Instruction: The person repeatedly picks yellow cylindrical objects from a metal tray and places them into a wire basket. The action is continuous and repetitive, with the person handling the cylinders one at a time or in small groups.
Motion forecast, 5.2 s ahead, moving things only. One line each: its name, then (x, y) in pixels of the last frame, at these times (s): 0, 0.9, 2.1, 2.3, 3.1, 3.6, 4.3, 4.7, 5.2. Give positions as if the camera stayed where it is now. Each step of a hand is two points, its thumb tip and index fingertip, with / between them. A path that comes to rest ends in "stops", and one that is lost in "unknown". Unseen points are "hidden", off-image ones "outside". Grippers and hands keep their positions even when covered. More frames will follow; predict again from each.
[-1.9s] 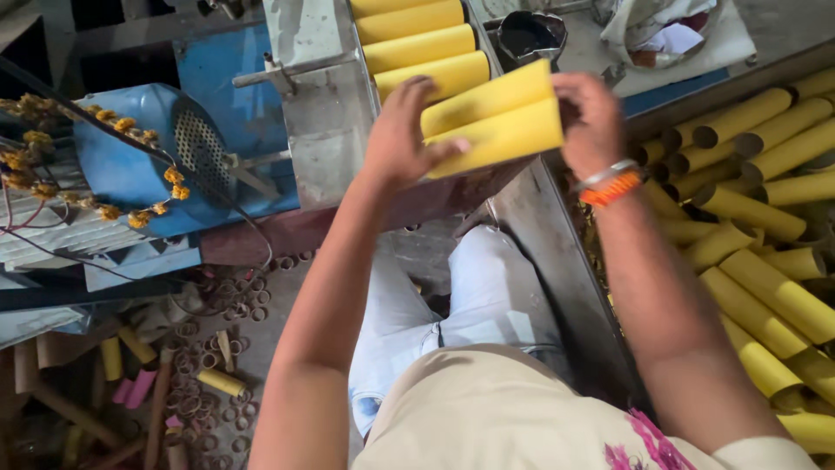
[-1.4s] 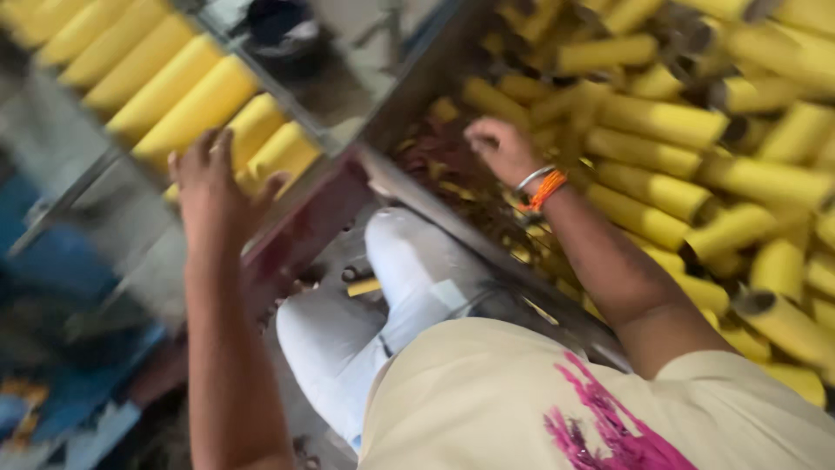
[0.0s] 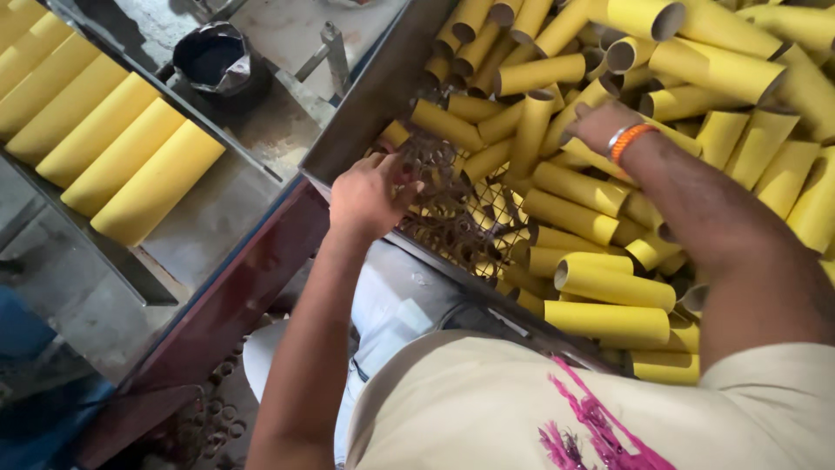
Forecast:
pair of yellow cardboard tubes: (581, 124) (230, 147) (134, 186) stops
pair of yellow cardboard tubes: hidden hidden (601, 119) (606, 115) (417, 66) (211, 166) (154, 228) (115, 200) (115, 200)
left hand: (418, 184)/(403, 170) (72, 233)/(39, 211) (434, 192)/(418, 150) (429, 193)/(413, 160) (325, 225)/(306, 196) (116, 239)/(33, 220) (247, 232)/(187, 187) (422, 208)/(417, 163) (418, 197)/(411, 177)
right hand: (584, 132)/(567, 133) (249, 95)/(227, 66) (543, 100)/(543, 67) (555, 97)/(573, 61) (482, 26)/(481, 10) (246, 95)/(225, 64) (372, 150)/(370, 143) (508, 125)/(503, 127) (489, 123)/(487, 109)

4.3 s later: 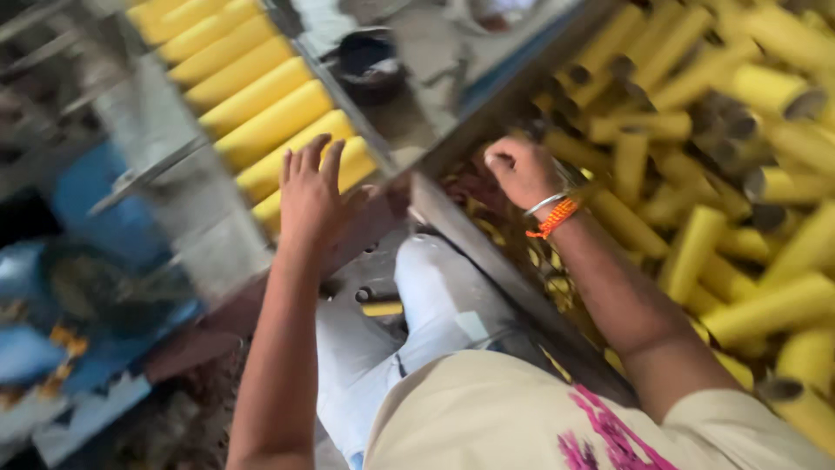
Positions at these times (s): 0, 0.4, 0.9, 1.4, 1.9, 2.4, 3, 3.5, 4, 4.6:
pair of yellow cardboard tubes: (304, 170) (281, 139) stops
pair of yellow cardboard tubes: hidden (592, 173) (583, 182) (575, 155) (438, 108) (358, 134) (290, 177) (229, 104) stops
pair of yellow cardboard tubes: hidden hidden hidden hidden hidden hidden (593, 210) (598, 228) (592, 218) (564, 189)
left hand: (376, 196)/(348, 144) (523, 221)/(529, 181) (524, 209)/(524, 191) (522, 194)/(515, 165) (271, 176)/(272, 180) (321, 196)/(246, 136) (388, 196)/(362, 141) (505, 247)/(493, 219) (522, 223)/(517, 200) (526, 233)/(507, 159)
right hand: (491, 161)/(489, 155) (592, 179)/(586, 180) (570, 174)/(570, 162) (617, 135)/(619, 129) (479, 78)/(480, 45) (373, 102)/(364, 79) (509, 218)/(507, 206) (580, 236)/(586, 201) (532, 246)/(537, 226) (586, 167)/(599, 145)

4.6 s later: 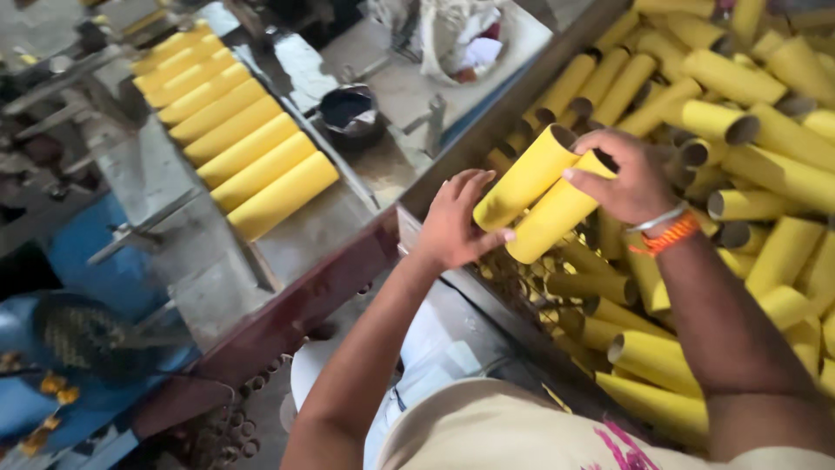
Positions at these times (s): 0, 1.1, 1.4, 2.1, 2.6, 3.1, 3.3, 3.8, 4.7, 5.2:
pair of yellow cardboard tubes: (544, 192) (294, 188) (276, 202) (258, 176) stops
pair of yellow cardboard tubes: (538, 176) (538, 176) (538, 176) (545, 183) (550, 182) (544, 157) (522, 127) (291, 168) (246, 173) (246, 173)
left hand: (514, 237)/(490, 169) (332, 227)/(271, 161) (356, 217)/(302, 151) (508, 235)/(498, 211) (504, 223)/(492, 207) (484, 217)/(482, 204) (421, 216)/(422, 212) (321, 218)/(238, 152) (502, 253)/(495, 207) (498, 250)/(487, 226)
right hand: (567, 172)/(576, 151) (344, 161)/(350, 139) (490, 212)/(493, 202) (549, 194)/(560, 199) (571, 188)/(574, 187) (594, 146)/(597, 137) (583, 104)/(597, 75) (331, 124)/(321, 102) (589, 222)/(593, 211) (607, 210)/(602, 195)

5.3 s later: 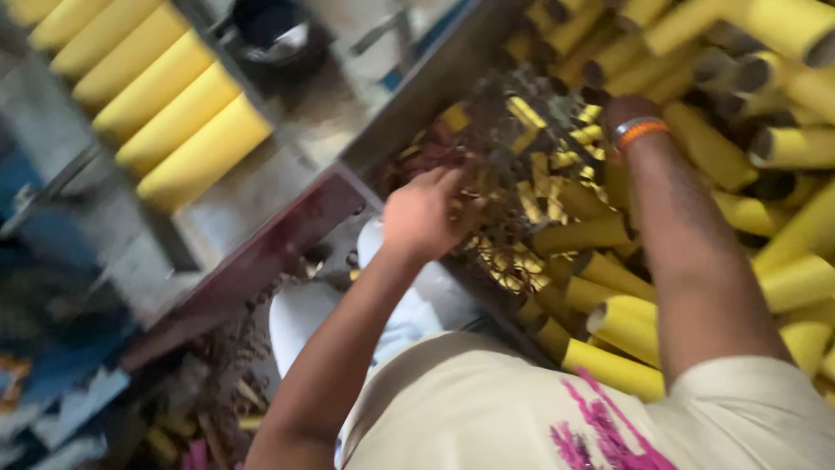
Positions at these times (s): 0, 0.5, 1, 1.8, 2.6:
pair of yellow cardboard tubes: (621, 163) (527, 110) (284, 109) (214, 181) (202, 166)
left hand: (481, 204)/(465, 179) (450, 203)/(432, 159) (293, 240)/(250, 230) (292, 194)/(216, 134) (450, 192)/(432, 157)
right hand: (615, 140)/(610, 126) (583, 61)/(577, 41) (340, 35)/outside (454, 89)/(454, 77) (542, 170)/(536, 148)

